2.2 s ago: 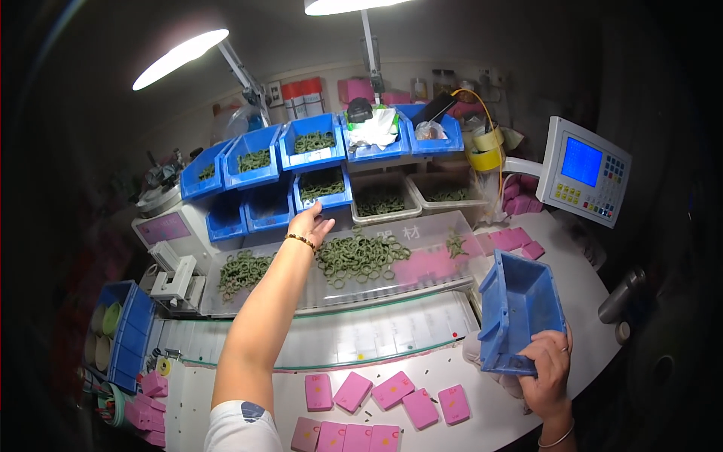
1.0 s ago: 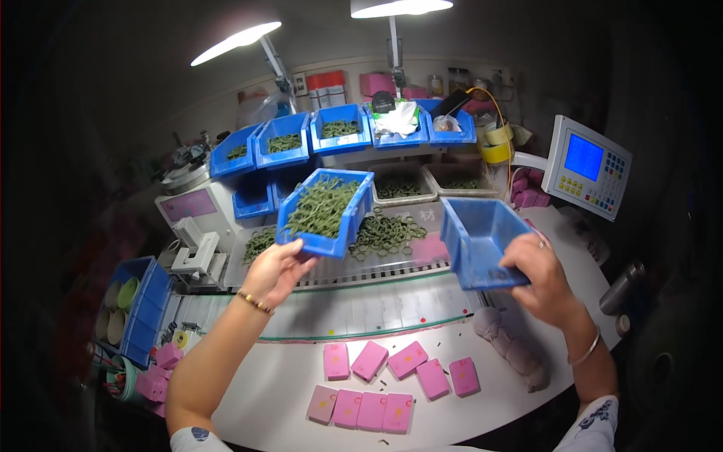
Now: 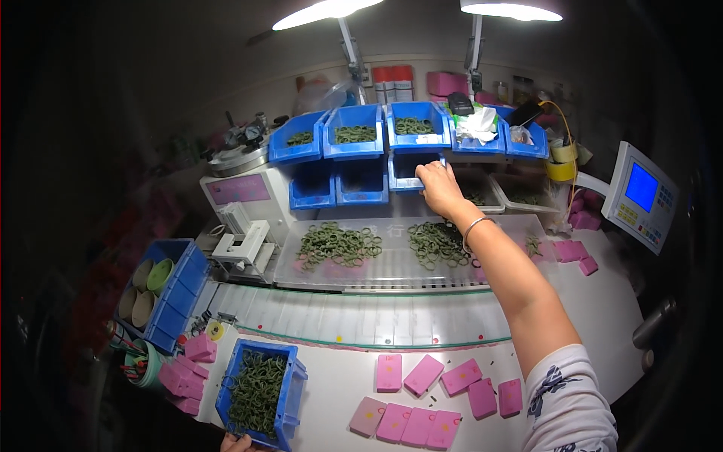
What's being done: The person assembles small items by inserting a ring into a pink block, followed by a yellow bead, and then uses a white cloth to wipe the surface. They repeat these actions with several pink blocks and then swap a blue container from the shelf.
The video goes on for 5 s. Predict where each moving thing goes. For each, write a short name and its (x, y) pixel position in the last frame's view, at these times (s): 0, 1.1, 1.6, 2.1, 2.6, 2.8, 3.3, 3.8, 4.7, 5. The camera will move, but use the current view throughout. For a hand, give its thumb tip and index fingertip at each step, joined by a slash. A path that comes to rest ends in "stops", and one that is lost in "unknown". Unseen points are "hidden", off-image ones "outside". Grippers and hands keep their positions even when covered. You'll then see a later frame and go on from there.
blue bin full of green rings: (261, 392) (250, 391) (252, 386) (235, 383) (141, 270) (140, 260) (141, 263) (145, 264) stops
left hand: (248, 438)/(246, 418) (243, 437)/(242, 423) (247, 432)/(248, 415) (234, 427)/(236, 413) (146, 297)/(147, 296) (144, 275)/(147, 273) (143, 270)/(146, 273) (149, 274)/(155, 275) (455, 388)/(461, 361) (453, 386)/(457, 356)
right hand: (425, 188)/(420, 179) (429, 203)/(419, 193) (420, 199)/(417, 178) (432, 251)/(421, 227) (488, 314)/(481, 290) (512, 327)/(508, 306) (546, 350)/(545, 328) (536, 353)/(536, 331) (504, 382)/(504, 359) (506, 362)/(510, 339)

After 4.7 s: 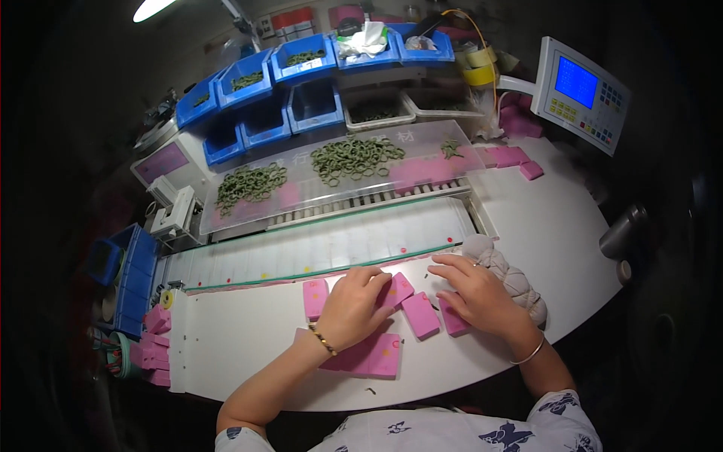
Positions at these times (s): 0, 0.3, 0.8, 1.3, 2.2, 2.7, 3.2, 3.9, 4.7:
row of pink blocks: (500, 157) (500, 157) (500, 157) (500, 157) (506, 158) (530, 199) (534, 246) stops
pink mold block: (396, 289) (397, 287) (347, 298) (342, 295) (333, 289) stops
left hand: (391, 309)/(390, 278) (394, 308)/(390, 274) (345, 319)/(338, 279) (446, 241)/(442, 211) (492, 169)/(489, 156) (510, 218)/(511, 209) (502, 262)/(502, 250) (358, 126)/(349, 139) (339, 114)/(355, 120)
right hand: (444, 297)/(435, 270) (436, 272)/(433, 246) (494, 253)/(491, 233) (516, 197)/(536, 179) (528, 156)/(527, 156) (543, 190)/(551, 191) (549, 238)/(557, 234) (444, 258)/(449, 233) (442, 262)/(445, 244)

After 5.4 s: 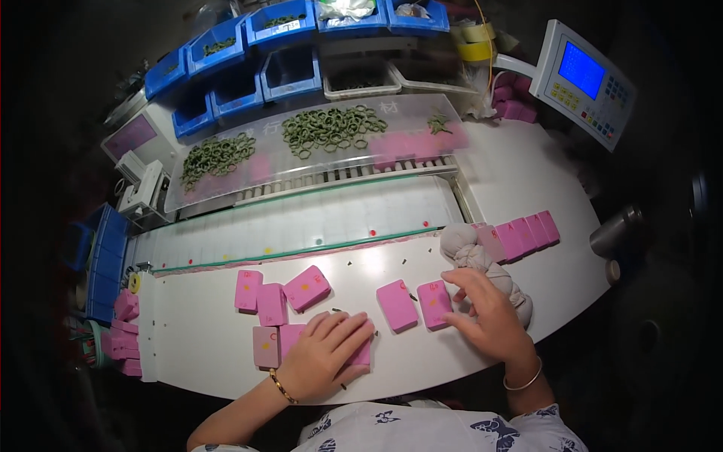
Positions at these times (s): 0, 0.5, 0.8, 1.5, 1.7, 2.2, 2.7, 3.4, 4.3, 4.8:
pink mold block: (306, 288) (306, 288) (306, 288) (306, 288) (306, 288) (306, 288) (306, 288) (295, 266) (381, 285) (334, 283)
pink mold block: (435, 304) (425, 302) (422, 302) (382, 283) (367, 277) (365, 264) (419, 258) (425, 272) (422, 270) (420, 268)
row of four pink blocks: (305, 346) (272, 324) (264, 324) stops
left hand: (365, 371)/(372, 329) (314, 333)/(310, 295) (307, 325)/(298, 287) (384, 299)/(390, 257) (381, 305)/(377, 250) (366, 291)/(346, 239) (373, 288)/(363, 251) (303, 282)/(291, 250) (386, 302)/(371, 263) (300, 250)/(328, 234)
right hand: (450, 317)/(450, 278) (431, 324)/(430, 278) (428, 326)/(422, 277) (390, 317)/(390, 243) (359, 301)/(366, 254) (387, 263)/(385, 225) (407, 259)/(419, 236) (414, 264)/(427, 247) (399, 272)/(384, 260) (369, 301)/(364, 282)

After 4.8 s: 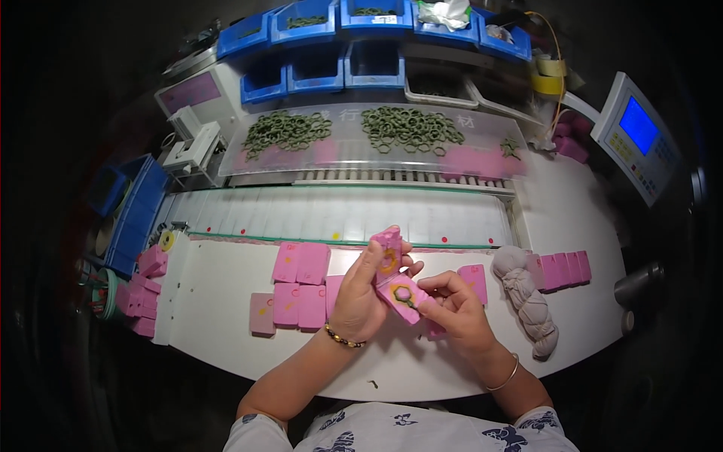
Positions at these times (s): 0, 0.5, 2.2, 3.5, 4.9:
pink mold block: (395, 280) (418, 283) (407, 305) (429, 313) (412, 310)
left hand: (369, 241)/(396, 231) (426, 289)/(423, 258) (393, 265)/(394, 262) (426, 299)/(430, 290) (419, 289)/(430, 268)
right hand: (422, 304)/(420, 284) (445, 284)/(441, 269) (416, 320)/(420, 310) (443, 297)/(449, 291) (440, 286)/(436, 285)

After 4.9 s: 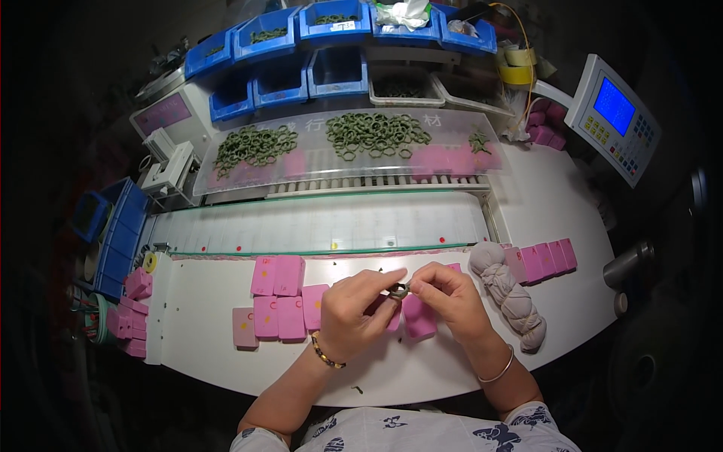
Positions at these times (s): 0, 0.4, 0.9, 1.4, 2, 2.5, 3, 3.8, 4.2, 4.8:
white cloth bundle: (509, 295) (509, 295) (509, 295) (509, 295) (509, 295) (509, 295) (510, 266) (465, 282) (459, 292) (501, 286)
pink mold block: (386, 314) (386, 315) (364, 301) (265, 167) (401, 285) (381, 295) (401, 302) (385, 294) (368, 286) (355, 263)
left hand: (393, 293)/(401, 272) (397, 291)/(395, 275) (376, 273)/(375, 265) (269, 129)/(269, 127) (379, 256)/(399, 269) (373, 253)/(387, 276) (391, 264)/(409, 278) (368, 258)/(381, 252) (341, 252)/(359, 250) (326, 241)/(362, 244)
right hand: (413, 288)/(410, 287) (422, 282)/(421, 277) (421, 285)/(421, 271) (409, 289)/(409, 277) (411, 307)/(401, 292) (438, 322)/(424, 306) (515, 290)/(514, 249) (469, 319)/(452, 296) (458, 333)/(446, 306) (493, 295)/(479, 270)

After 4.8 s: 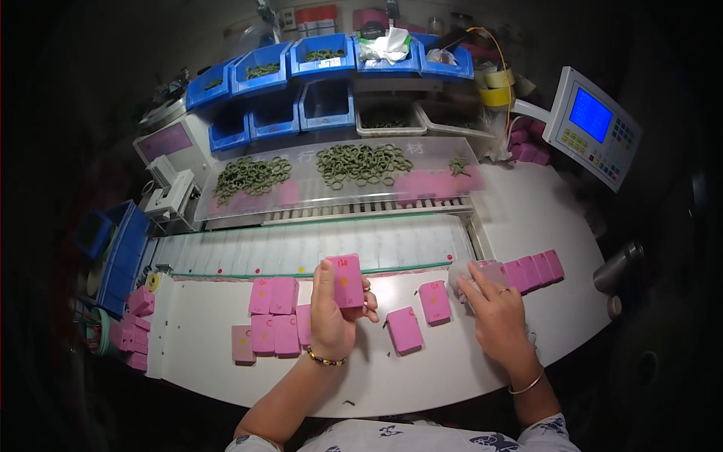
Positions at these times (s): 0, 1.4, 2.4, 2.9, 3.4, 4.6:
pink mold block: (345, 281) (296, 241) (225, 242) stops
pink mold block: (435, 302) (435, 302) (435, 302) (435, 302) (433, 303) (375, 279)
pink mold block: (404, 330) (404, 330) (391, 321) stops
left hand: (318, 262)/(352, 265) (305, 251)/(290, 240) (251, 277)/(254, 258) (229, 276)/(233, 263) (251, 278)/(255, 266) (387, 305)/(365, 270)
right hand: (479, 308)/(463, 286) (413, 336)/(411, 286) (404, 346)/(398, 289) (467, 294)/(466, 255) (442, 320)/(433, 281) (410, 283)/(412, 260)

